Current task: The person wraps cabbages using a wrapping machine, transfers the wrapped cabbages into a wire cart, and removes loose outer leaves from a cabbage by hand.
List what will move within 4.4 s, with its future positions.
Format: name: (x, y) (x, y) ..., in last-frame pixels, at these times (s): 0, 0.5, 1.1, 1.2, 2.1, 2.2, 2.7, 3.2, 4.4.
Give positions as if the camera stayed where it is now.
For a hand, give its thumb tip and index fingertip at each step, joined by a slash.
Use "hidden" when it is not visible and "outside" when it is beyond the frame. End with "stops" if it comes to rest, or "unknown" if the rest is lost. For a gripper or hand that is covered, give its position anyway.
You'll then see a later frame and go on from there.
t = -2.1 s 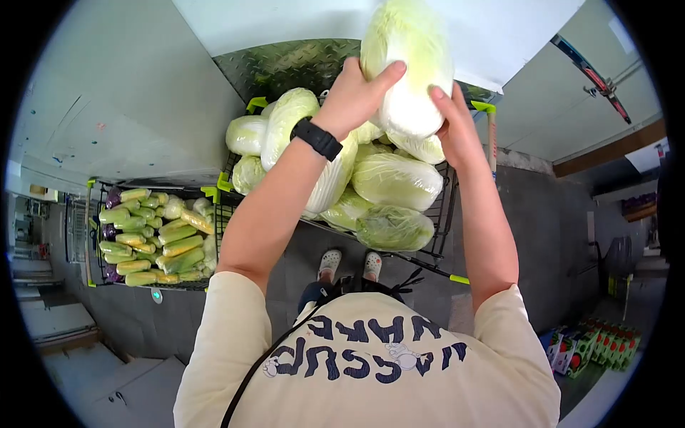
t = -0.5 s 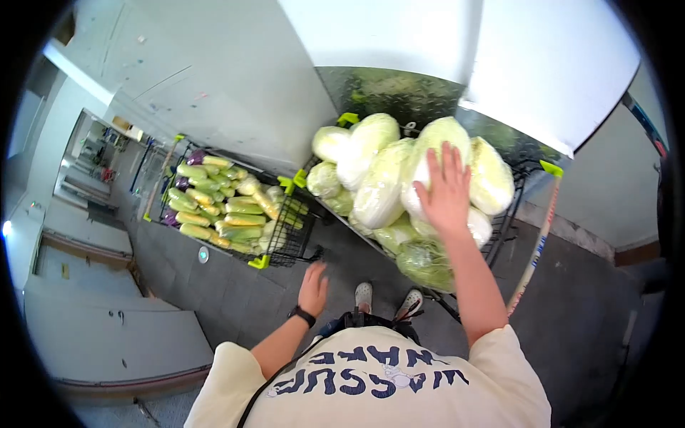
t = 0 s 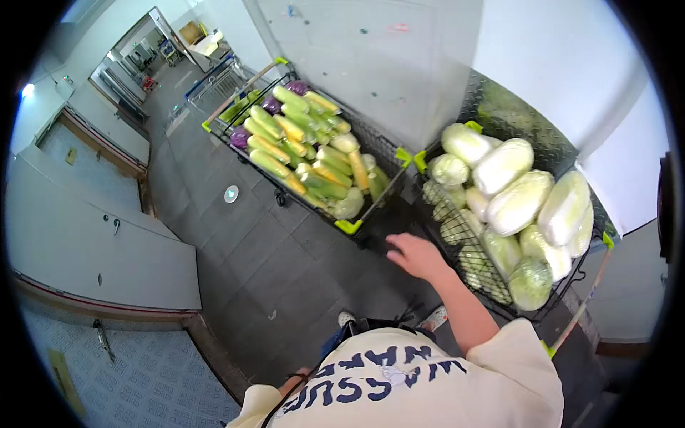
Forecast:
left hand: (311, 373)/(307, 369) (236, 326)/(236, 322) (190, 252)/(192, 254) (181, 247)/(183, 248) (162, 163)/(163, 166) (164, 157)/(164, 160) (171, 95)/(172, 96) (192, 59)/(195, 59) (219, 39)/(224, 38)
right hand: (392, 256)/(391, 241) (355, 289)/(365, 288) (204, 185)/(210, 185) (197, 177)/(203, 177) (148, 90)/(150, 89) (137, 80)/(138, 78) (147, 57)/(147, 54) (202, 50)/(207, 47) (219, 47)/(223, 51)

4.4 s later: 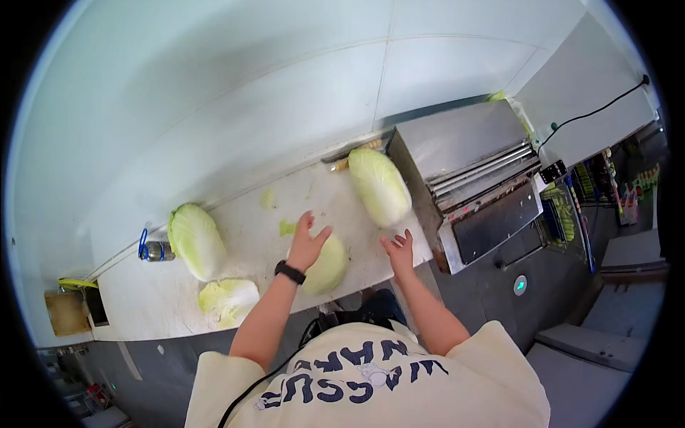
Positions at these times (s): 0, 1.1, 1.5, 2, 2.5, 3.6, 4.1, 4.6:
large napa cabbage: (380, 186) (434, 287) (514, 310) (511, 153) (499, 155) stops
left hand: (330, 230)/(309, 213) (414, 349)/(350, 310) (475, 354)/(446, 318) (495, 154)/(473, 153) (484, 154)/(461, 159) (484, 153)/(459, 148) (480, 156)/(456, 151) (468, 220)/(468, 219)
right hand: (380, 239)/(406, 230) (492, 299)/(472, 250) (550, 327)/(562, 265) (541, 152)/(525, 132) (529, 149)/(513, 134) (517, 146)/(510, 127) (514, 144)/(510, 124) (548, 183)/(550, 180)

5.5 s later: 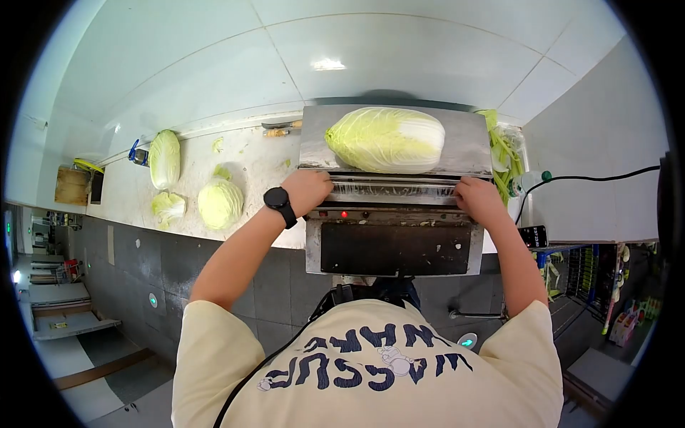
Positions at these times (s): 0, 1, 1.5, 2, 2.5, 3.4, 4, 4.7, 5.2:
sheet of clear plastic wrap: (393, 193) (397, 189) (393, 186) (392, 184) (392, 187) (389, 237) (397, 142) (386, 129) (390, 140)
left hand: (322, 192)/(322, 192) (322, 191)/(320, 192) (315, 190)/(315, 187) (316, 179)/(316, 175) (322, 185)/(321, 184) (288, 247)/(290, 245) (254, 100)/(254, 101) (324, 89)/(321, 89) (313, 124)/(319, 140)
right hand: (461, 197)/(460, 195) (469, 199)/(468, 194) (465, 197)/(465, 196) (465, 192)/(466, 187) (461, 194)/(461, 188) (486, 258)/(489, 254) (533, 108)/(532, 107) (446, 94)/(450, 94) (477, 107)/(470, 130)

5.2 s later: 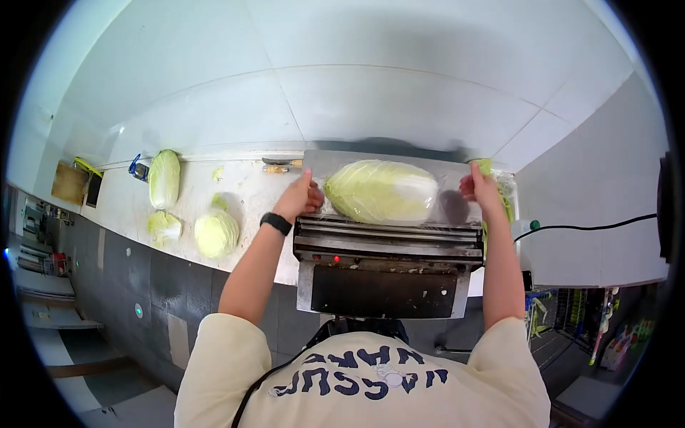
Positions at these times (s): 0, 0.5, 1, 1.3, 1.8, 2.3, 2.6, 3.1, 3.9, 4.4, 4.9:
large napa cabbage: (381, 192) (381, 192) (381, 192) (381, 192) (387, 196) (382, 194) (383, 194) (383, 193) (384, 201) (383, 248) (378, 282)
sheet of clear plastic wrap: (385, 193) (381, 196) (380, 196) (381, 195) (388, 196) (387, 187) (382, 191) (382, 193) (383, 201) (382, 247) (382, 275)
left hand: (312, 172)/(317, 187) (313, 189)/(315, 197) (312, 175)/(315, 183) (323, 180)/(323, 178) (374, 174)/(374, 161) (380, 154)/(372, 151) (372, 165)/(373, 166) (339, 167)/(340, 178) (358, 214)/(343, 171) (347, 276)/(341, 214) (344, 313)/(336, 255)
right hand: (472, 163)/(463, 183) (457, 179)/(447, 192) (445, 181)/(445, 196) (443, 182)/(446, 193) (404, 178)/(406, 164) (406, 151)/(411, 153) (397, 156)/(396, 167) (435, 170)/(420, 184) (407, 218)/(431, 173) (409, 259)/(430, 218) (402, 303)/(426, 256)

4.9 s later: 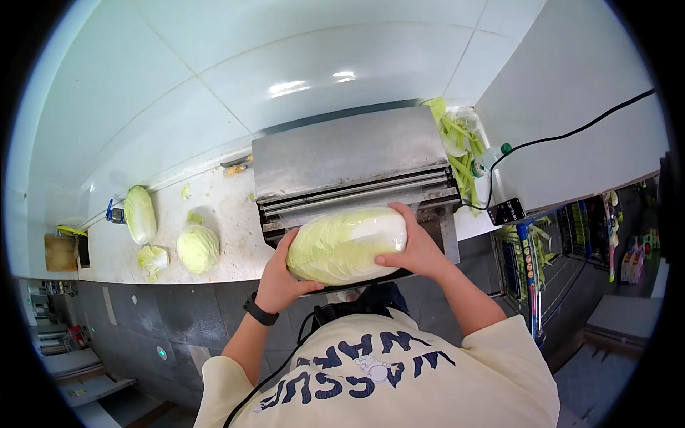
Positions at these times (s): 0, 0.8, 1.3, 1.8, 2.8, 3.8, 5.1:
large napa cabbage: (347, 245) (352, 255) (356, 282) (368, 317) outside (387, 388) (404, 420)
sheet of clear plastic wrap: (349, 238) (352, 248) (355, 282) (369, 304) (415, 408) (378, 368) (397, 404)
left hand: (323, 287)/(298, 230) (331, 293)/(307, 244) (333, 310)/(314, 263) outside outside outside outside
right hand: (377, 260)/(391, 206) (379, 269)/(391, 220) (384, 284)/(395, 247) (434, 298)/(371, 275) (442, 334)/(384, 351) (435, 346)/(373, 350) (418, 332)/(367, 339)

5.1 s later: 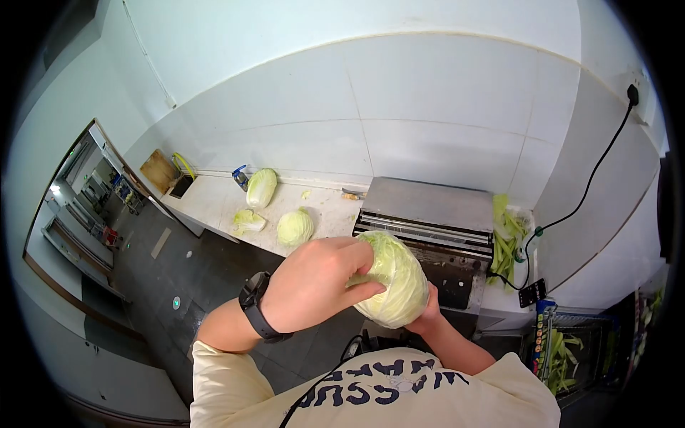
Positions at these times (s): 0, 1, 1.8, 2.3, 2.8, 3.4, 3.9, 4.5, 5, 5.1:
large napa cabbage: (390, 279) (377, 291) (374, 282) (364, 282) (342, 245) (451, 236) (457, 227) (438, 231) (433, 226) (432, 226)
sheet of clear plastic wrap: (390, 279) (377, 291) (374, 285) (366, 284) (343, 249) (441, 256) (441, 243) (435, 240) (432, 229) (432, 229)
left hand: (380, 287)/(355, 273) (383, 278)/(396, 239) (372, 249)/(382, 232) (357, 239)/(354, 225) (304, 260)/(331, 231) (378, 227)/(383, 221) (390, 243)/(390, 254) (389, 237)/(387, 242) (426, 290)/(434, 265) (427, 288)/(419, 258)
right hand: (423, 278)/(389, 270) (415, 287)/(382, 278) (412, 280)/(378, 276) (413, 270)/(377, 260) (398, 258)/(368, 263) (493, 241)/(465, 218) (499, 235)/(473, 207) (476, 236)/(445, 215) stops

